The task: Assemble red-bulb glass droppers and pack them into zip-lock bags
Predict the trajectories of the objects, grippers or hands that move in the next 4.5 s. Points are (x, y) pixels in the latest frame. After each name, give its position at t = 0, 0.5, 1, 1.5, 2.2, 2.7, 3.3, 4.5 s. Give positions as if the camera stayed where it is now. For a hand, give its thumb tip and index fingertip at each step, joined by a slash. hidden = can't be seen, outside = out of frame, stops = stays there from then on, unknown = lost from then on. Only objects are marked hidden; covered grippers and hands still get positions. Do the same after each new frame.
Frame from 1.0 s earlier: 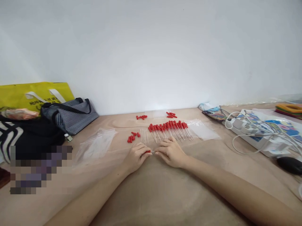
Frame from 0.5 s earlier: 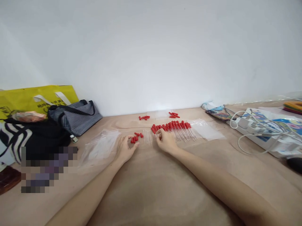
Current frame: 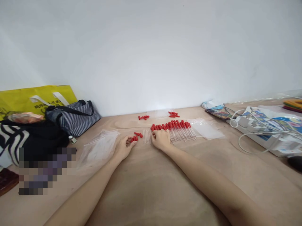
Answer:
red rubber bulb: (129, 140) (129, 138) (126, 137) (147, 150) (151, 151) (150, 153) (149, 157) (148, 156)
clear glass dropper tube: hidden hidden (157, 144) (164, 150) (166, 145) (161, 151) (161, 155) (159, 154)
left hand: (135, 141)/(134, 139) (131, 140)/(130, 135) (132, 138)/(131, 138) (150, 152)/(151, 151) (152, 151)/(155, 151) (153, 153)/(156, 154) (154, 157)/(155, 158) (154, 156)/(154, 156)
right hand: (153, 136)/(153, 137) (151, 137)/(151, 140) (165, 146)/(166, 147) (168, 152)/(170, 150) (170, 146)/(164, 143) (166, 153)/(161, 151) (168, 155)/(161, 154) (163, 156)/(160, 155)

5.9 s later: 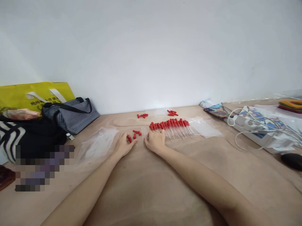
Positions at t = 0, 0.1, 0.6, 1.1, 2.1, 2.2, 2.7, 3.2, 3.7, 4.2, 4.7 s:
red rubber bulb: (130, 139) (129, 139) (125, 135) (148, 151) (149, 149) (149, 150) (150, 154) (151, 157) (150, 152) (169, 125) hidden
clear glass dropper tube: hidden (146, 137) (153, 137) (164, 148) (161, 148) (161, 149) (162, 153) (161, 155) (159, 153) (171, 132) hidden
left hand: (136, 140)/(131, 140) (135, 140)/(131, 139) (129, 136)/(129, 133) (148, 152)/(150, 145) (153, 149)/(155, 151) (154, 150)/(155, 153) (156, 154)/(156, 156) (158, 156)/(158, 159) (152, 151)/(153, 149) (139, 142)/(136, 137) (137, 140)/(138, 135)
right hand: (146, 137)/(149, 137) (148, 137)/(150, 138) (162, 140)/(163, 141) (166, 151)/(169, 147) (163, 150)/(166, 151) (163, 152)/(165, 153) (164, 153)/(164, 155) (162, 155)/(161, 158) (162, 154)/(161, 155) (170, 129)/(170, 128) (163, 132)/(164, 134)

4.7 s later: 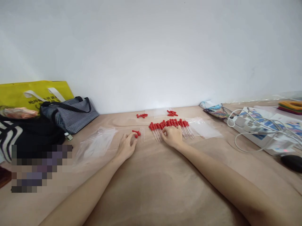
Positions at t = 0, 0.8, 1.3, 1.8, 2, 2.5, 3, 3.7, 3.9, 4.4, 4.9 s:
red rubber bulb: hidden (130, 137) (131, 139) (143, 146) (144, 147) (147, 148) (147, 148) (149, 155) (149, 155) (149, 156) (154, 140)
clear glass dropper tube: hidden (145, 137) (149, 139) (158, 149) (157, 149) (159, 146) (159, 148) (160, 152) (160, 153) (159, 154) (163, 145)
left hand: (136, 140)/(137, 135) (135, 138)/(132, 138) (134, 140)/(135, 137) (146, 147)/(148, 146) (147, 148)/(150, 147) (149, 149)/(152, 147) (152, 149)/(153, 150) (155, 156)/(155, 158) (155, 156)/(154, 158) (155, 156)/(154, 158) (146, 146)/(147, 138)
right hand: (163, 132)/(164, 134) (146, 139)/(147, 142) (150, 146)/(152, 149) (163, 153)/(165, 149) (158, 154)/(163, 150) (164, 146)/(165, 149) (162, 149)/(163, 152) (163, 152)/(164, 153) (163, 152)/(164, 154) (160, 152)/(163, 157) (165, 147)/(165, 152)

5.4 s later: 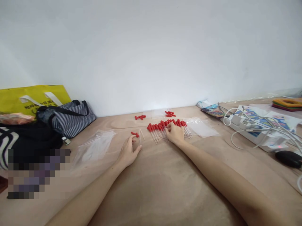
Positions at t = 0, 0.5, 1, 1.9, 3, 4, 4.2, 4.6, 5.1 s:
red rubber bulb: (137, 136) (137, 136) (144, 134) (146, 136) (145, 151) (147, 146) (147, 147) (148, 152) (149, 153)
clear glass dropper tube: hidden hidden hidden (149, 137) (160, 145) (158, 145) (157, 147) (159, 150) (158, 151)
red rubber bulb: (133, 133) (134, 134) (141, 133) (140, 134) (130, 132) stops
left hand: (139, 145)/(136, 136) (133, 133)/(136, 131) (139, 134)/(144, 133) (144, 135)/(145, 136) (144, 152)/(148, 149) (150, 146)/(151, 148) (150, 147)/(151, 149) (152, 152)/(153, 154) (153, 153)/(154, 155)
right hand: (167, 129)/(168, 128) (169, 128)/(169, 128) (158, 137)/(158, 138) (151, 137)/(153, 137) (161, 147)/(163, 146) (162, 146)/(162, 147) (161, 147)/(162, 150) (162, 150)/(162, 153) (159, 151)/(160, 155)

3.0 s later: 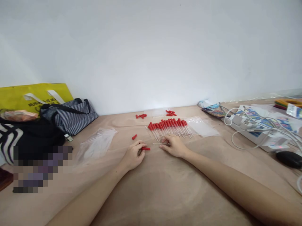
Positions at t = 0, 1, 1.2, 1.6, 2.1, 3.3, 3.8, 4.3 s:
red rubber bulb: (146, 149) (148, 144) (148, 146) (149, 150) (150, 151) (159, 127) hidden hidden
clear glass dropper tube: (160, 144) (158, 144) (158, 145) (159, 149) (159, 150) hidden hidden hidden
red rubber bulb: (134, 137) (134, 137) (134, 137) (134, 137) (134, 137) (131, 130) (132, 131) (137, 139)
clear glass dropper tube: hidden hidden hidden hidden hidden hidden (147, 132) (145, 146)
left hand: (144, 150)/(149, 148) (150, 145)/(151, 146) (150, 145)/(151, 147) (152, 150)/(153, 152) (154, 152)/(154, 154) (134, 130)/(136, 131) (134, 131)/(136, 129) (139, 139)/(140, 139)
right hand: (161, 146)/(163, 144) (162, 144)/(162, 146) (162, 146)/(162, 148) (162, 149)/(163, 151) (160, 150)/(160, 154) (157, 129)/(158, 130) (149, 133)/(151, 133) (161, 146)/(164, 147)

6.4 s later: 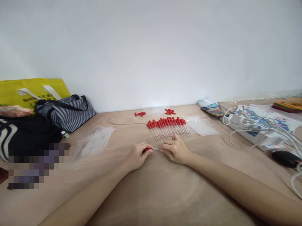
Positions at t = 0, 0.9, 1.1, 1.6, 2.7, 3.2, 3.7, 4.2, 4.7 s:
red rubber bulb: (148, 149) (149, 151) (152, 148) (170, 126) (181, 132) (170, 147) (159, 155) (165, 150) (162, 155)
clear glass dropper tube: (159, 149) (159, 150) (161, 147) (173, 136) (170, 144) (160, 153) (150, 159) (155, 153) (152, 157)
clear zip-lock bag: (90, 142) (90, 142) (90, 142) (89, 144) (150, 156) (151, 154) (150, 154) (153, 151) (153, 152)
left hand: (152, 150)/(153, 152) (154, 152)/(155, 155) (150, 148)/(151, 145) (104, 138)/(89, 140) (153, 166)/(156, 151) (155, 165)/(157, 149) (156, 165)/(158, 150) (143, 164)/(150, 154) (144, 163)/(151, 155)
right hand: (162, 150)/(161, 151) (159, 151)/(158, 153) (162, 148)/(161, 149) (172, 136)/(173, 124) (176, 133)/(180, 133) (168, 150)/(171, 147) (162, 155)/(160, 157) (167, 150)/(166, 151) (169, 142)/(168, 144)

